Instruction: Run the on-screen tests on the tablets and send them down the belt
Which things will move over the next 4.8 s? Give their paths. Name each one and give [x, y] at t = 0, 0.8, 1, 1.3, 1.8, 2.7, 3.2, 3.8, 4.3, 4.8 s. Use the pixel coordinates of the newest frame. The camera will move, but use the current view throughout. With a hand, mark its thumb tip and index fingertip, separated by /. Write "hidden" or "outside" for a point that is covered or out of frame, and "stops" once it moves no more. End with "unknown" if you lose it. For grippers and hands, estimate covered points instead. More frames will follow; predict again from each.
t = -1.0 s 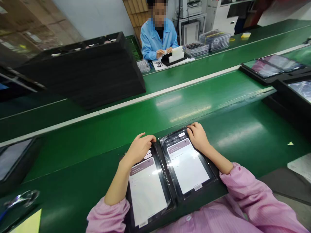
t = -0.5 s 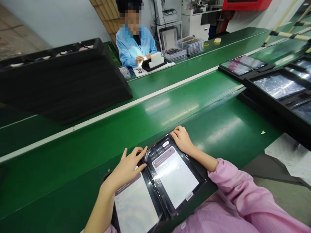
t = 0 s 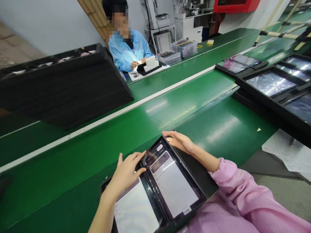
black tablet with protective film: [172, 181] [154, 192] stops
left hand: [143, 166]/[147, 153] [130, 167]/[135, 152] [132, 168]/[135, 153] [135, 175]/[136, 152] [134, 165]/[132, 149] [140, 186]/[137, 155] [149, 177]/[146, 159] [150, 180]/[151, 160] [152, 175]/[147, 153] [120, 172]/[112, 184]
right hand: [174, 131]/[164, 137] [174, 139]/[168, 144] [174, 139]/[170, 144] [171, 145]/[166, 144] [172, 152]/[167, 131] [175, 163]/[165, 134] [172, 139]/[171, 137] [172, 136]/[171, 140] [176, 135]/[177, 133] unknown

